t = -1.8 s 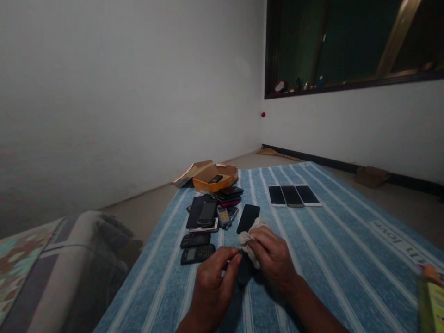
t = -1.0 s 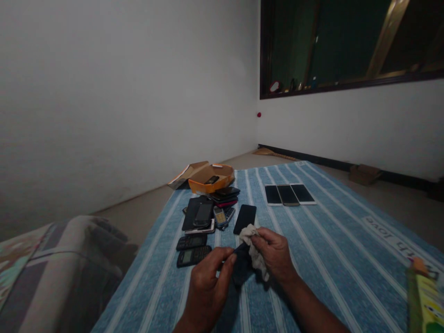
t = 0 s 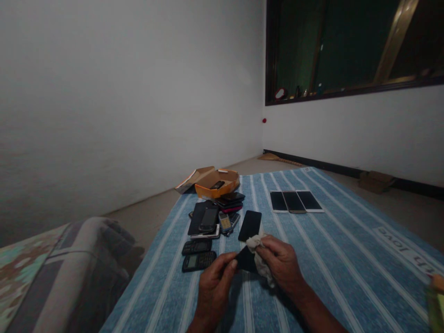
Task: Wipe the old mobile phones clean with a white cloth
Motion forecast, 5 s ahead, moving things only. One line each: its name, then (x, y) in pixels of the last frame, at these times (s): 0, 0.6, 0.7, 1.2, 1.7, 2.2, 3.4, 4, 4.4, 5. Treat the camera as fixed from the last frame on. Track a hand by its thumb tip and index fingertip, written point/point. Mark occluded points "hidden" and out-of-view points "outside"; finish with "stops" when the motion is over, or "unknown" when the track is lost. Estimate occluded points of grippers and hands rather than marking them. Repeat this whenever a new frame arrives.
dark blue smartphone: (250, 259) (251, 277) (252, 277) (256, 262) (263, 259) (264, 259) (259, 261) (265, 260) (266, 258) (261, 258)
white cloth: (261, 255) (259, 264) (259, 265) (257, 253) (250, 252) (252, 252) (266, 253) (251, 253) (253, 255) (278, 250)
left hand: (237, 262)/(241, 260) (237, 276)/(241, 280) (238, 277)/(241, 281) (237, 260)/(240, 265) (244, 257)/(247, 265) (243, 256)/(247, 267) (242, 259)/(245, 263) (243, 260)/(246, 260) (243, 260)/(246, 264) (243, 258)/(243, 266)
right hand: (256, 246)/(253, 254) (258, 267)/(254, 271) (258, 269)/(254, 273) (257, 257)/(253, 261) (245, 257)/(244, 261) (250, 255)/(252, 262) (263, 255)/(264, 262) (248, 258)/(246, 262) (250, 257)/(251, 263) (275, 248)/(278, 256)

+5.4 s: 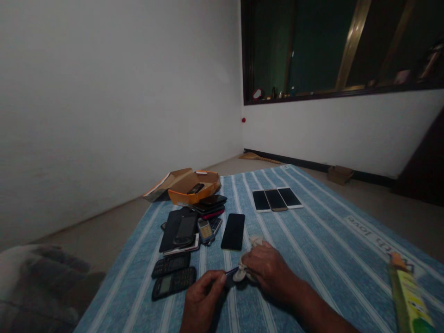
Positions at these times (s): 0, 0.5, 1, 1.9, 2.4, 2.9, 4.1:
dark blue smartphone: (246, 271) (246, 269) (244, 269) (239, 267) (243, 262) (241, 267) (244, 263)
white cloth: (247, 263) (250, 262) (268, 249) (261, 235) (235, 246) (258, 231) (241, 241)
right hand: (245, 266)/(245, 272) (248, 263)/(249, 270) (265, 248)/(266, 256) (260, 249)/(246, 247) (227, 279)/(222, 282) (256, 248)/(247, 252) (235, 273)/(225, 270)

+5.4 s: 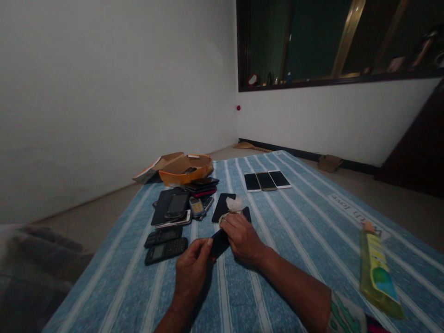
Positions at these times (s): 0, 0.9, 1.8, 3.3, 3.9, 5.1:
white cloth: (232, 208) (233, 209) (232, 248) (236, 253) (247, 244) (255, 233)
right hand: (228, 232)/(218, 233) (238, 221)/(226, 224) (231, 237)/(221, 238) (229, 237)/(219, 240) (243, 225)/(234, 229) (252, 214)/(244, 213)

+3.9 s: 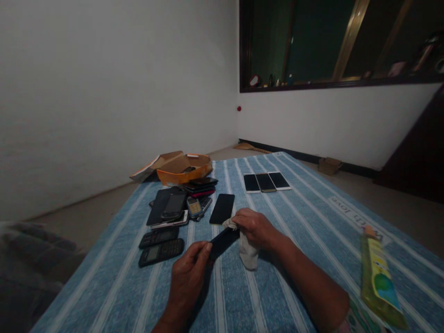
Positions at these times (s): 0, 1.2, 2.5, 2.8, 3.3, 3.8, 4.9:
dark blue smartphone: (226, 238) (228, 237) (227, 237) (230, 242) (229, 246) (231, 251) (236, 246)
white cloth: (246, 247) (254, 235) (252, 238) (254, 240) (252, 242) (239, 251) (236, 250)
left hand: (211, 246)/(214, 252) (211, 244)/(213, 251) (209, 245)/(212, 236) (212, 250)/(217, 248) (212, 255)/(216, 260) (211, 260)/(217, 264) (224, 277)/(219, 250)
right hand: (242, 227)/(232, 231) (251, 215)/(242, 215) (249, 216)/(246, 212) (252, 219)/(248, 214) (252, 222)/(245, 217) (237, 241)/(231, 242) (237, 242)/(227, 234)

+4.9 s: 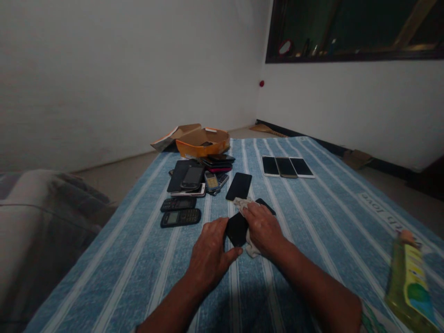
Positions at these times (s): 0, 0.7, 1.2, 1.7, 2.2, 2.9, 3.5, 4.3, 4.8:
white cloth: (248, 227) (254, 230) (256, 231) (254, 233) (255, 232) (252, 233) (255, 234) (249, 238) (249, 238)
right hand: (250, 220)/(240, 210) (256, 225)/(249, 213) (262, 221)/(253, 209) (258, 221)/(251, 210) (259, 221)/(252, 210) (255, 223)/(249, 212) (256, 218)/(252, 210) (246, 224)/(241, 216) (243, 227)/(244, 218)

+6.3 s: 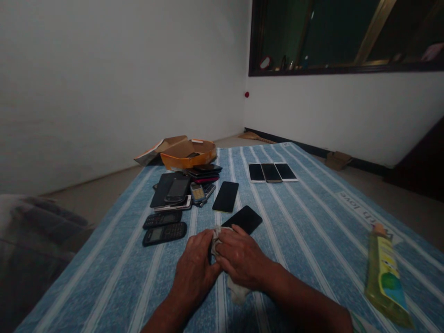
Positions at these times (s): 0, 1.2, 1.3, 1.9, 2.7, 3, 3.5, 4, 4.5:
white cloth: (229, 264) (231, 265) (230, 266) (237, 263) (228, 257) (233, 253) (249, 256) (242, 259) (237, 263)
right hand: (216, 259)/(213, 255) (217, 262)/(216, 264) (217, 263)/(216, 265) (225, 249)/(221, 241) (218, 271)/(212, 254) (225, 263)/(222, 247) (238, 243)/(242, 225) (228, 254)/(227, 235) (218, 257)/(216, 234)

